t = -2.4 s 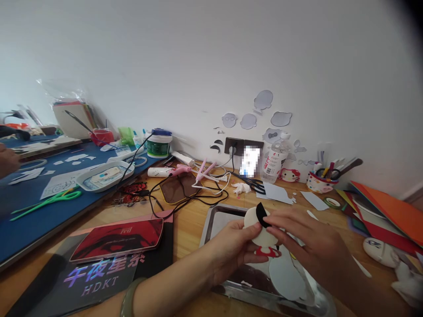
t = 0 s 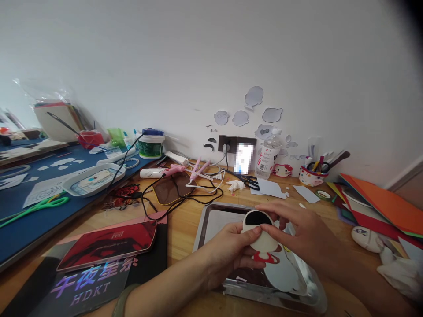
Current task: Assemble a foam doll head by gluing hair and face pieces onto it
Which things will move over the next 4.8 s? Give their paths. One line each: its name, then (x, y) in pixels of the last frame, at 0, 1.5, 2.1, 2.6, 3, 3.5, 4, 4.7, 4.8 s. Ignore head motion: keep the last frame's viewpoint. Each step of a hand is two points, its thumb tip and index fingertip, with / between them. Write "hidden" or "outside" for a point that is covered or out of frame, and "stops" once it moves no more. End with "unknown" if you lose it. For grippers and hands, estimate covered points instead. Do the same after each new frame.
cream foam doll head with red collar: (262, 239) (249, 224) (249, 224) (248, 222) (251, 228) (259, 237) (263, 236) (258, 230) (257, 230)
black half-moon foam hair piece: (257, 217) (246, 208) (246, 208) (245, 206) (248, 212) hidden hidden hidden hidden
black arched foam bangs piece: hidden (266, 227) (266, 228) (268, 216) (274, 203) (259, 220) (260, 218) (256, 215) (254, 214)
left hand: (263, 228)/(274, 234) (242, 214)/(241, 212) (242, 214)/(242, 212) (241, 212)/(239, 211) (245, 218)/(245, 217) (254, 224)/(256, 223) (250, 225)/(258, 221) (246, 216)/(250, 219) (246, 215)/(250, 218)
right hand: (266, 223)/(255, 209) (266, 231)/(263, 222) (270, 234)/(264, 228) (270, 217)/(271, 219) (281, 200)/(276, 203) (265, 211)/(259, 214) (266, 210)/(259, 213) (266, 211)/(262, 207) (263, 216)/(260, 209)

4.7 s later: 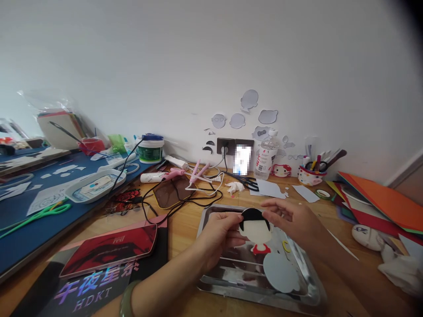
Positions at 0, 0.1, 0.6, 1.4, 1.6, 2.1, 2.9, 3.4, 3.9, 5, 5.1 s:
cream foam doll head with red collar: (256, 231) (256, 231) (255, 232) (254, 228) (254, 229) (251, 227) (251, 232) (249, 233) (251, 238) stops
right hand: (263, 212)/(259, 207) (261, 217)/(258, 210) (259, 219)/(259, 218) (262, 215)/(252, 203) (262, 215)/(252, 204) (263, 208)/(254, 213) (258, 219)/(260, 226) (255, 221)/(257, 228) stops

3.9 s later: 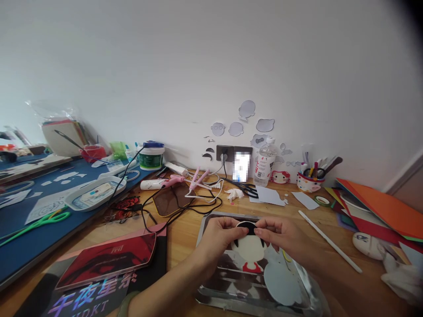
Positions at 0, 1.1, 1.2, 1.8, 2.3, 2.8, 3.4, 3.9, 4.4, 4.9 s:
left hand: (249, 228)/(245, 234) (241, 221)/(245, 229) (242, 223)/(245, 230) (246, 229)/(246, 232) stops

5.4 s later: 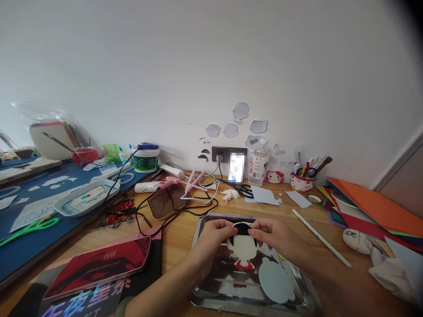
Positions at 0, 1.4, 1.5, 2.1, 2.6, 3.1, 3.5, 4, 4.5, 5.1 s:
cream foam doll head with red collar: (244, 247) (235, 237) (232, 235) (228, 227) (228, 226) (233, 233) (238, 238) stops
black arched foam bangs piece: (242, 230) (237, 222) (234, 219) (228, 211) (228, 211) (234, 217) (238, 222) stops
small red foam strip: hidden (258, 233) (258, 233) (258, 233) (258, 234) (257, 213) (249, 220) (248, 220) (248, 222) (248, 224)
left hand: (240, 228)/(237, 231) (237, 224)/(235, 226) (234, 221)/(233, 223) (228, 215)/(226, 215) (227, 214)/(225, 215) (233, 220)/(232, 221) (238, 225)/(237, 226) stops
right hand: (248, 229)/(250, 237) (264, 217)/(262, 220) (270, 220)/(267, 222) (273, 230)/(269, 232) (263, 232)/(261, 236) (261, 216)/(263, 218) (252, 223)/(251, 224) (253, 222)/(251, 222) (250, 225)/(250, 226) (250, 225)/(249, 229)

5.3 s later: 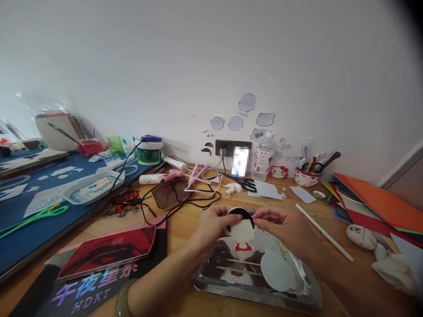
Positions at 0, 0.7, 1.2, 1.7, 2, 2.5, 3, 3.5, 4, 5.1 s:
right hand: (255, 218)/(253, 220) (255, 216)/(255, 215) (254, 216)/(255, 216) (254, 219)/(253, 220) (254, 219)/(253, 220) (255, 219)/(251, 217) (256, 219)/(252, 218) (255, 219)/(252, 218) (255, 219)/(252, 218) (266, 228)/(255, 223)

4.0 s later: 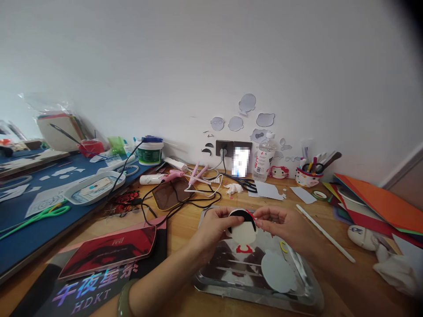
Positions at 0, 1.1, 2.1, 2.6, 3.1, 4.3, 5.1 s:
cream foam doll head with red collar: (243, 232) (242, 230) (237, 222) (239, 225) (240, 228) (247, 228) (246, 221)
black arched foam bangs piece: (245, 216) (244, 214) (238, 207) (239, 210) (241, 212) (244, 214) (247, 211)
small red foam strip: (253, 216) (254, 214) (260, 243) stops
small red foam strip: hidden hidden (263, 226) (262, 226) (254, 215) hidden (262, 227)
left hand: (245, 220)/(244, 218) (245, 218)/(242, 216) (237, 211)/(235, 210) (239, 213)/(237, 212) (242, 215)/(238, 214) (236, 207)/(242, 213) (244, 216)/(241, 212)
right hand: (255, 219)/(252, 218) (267, 229)/(255, 223) (267, 229)/(265, 230) (265, 225)/(265, 228) (260, 215)/(258, 223) (255, 215)/(251, 218) (257, 213)/(252, 211)

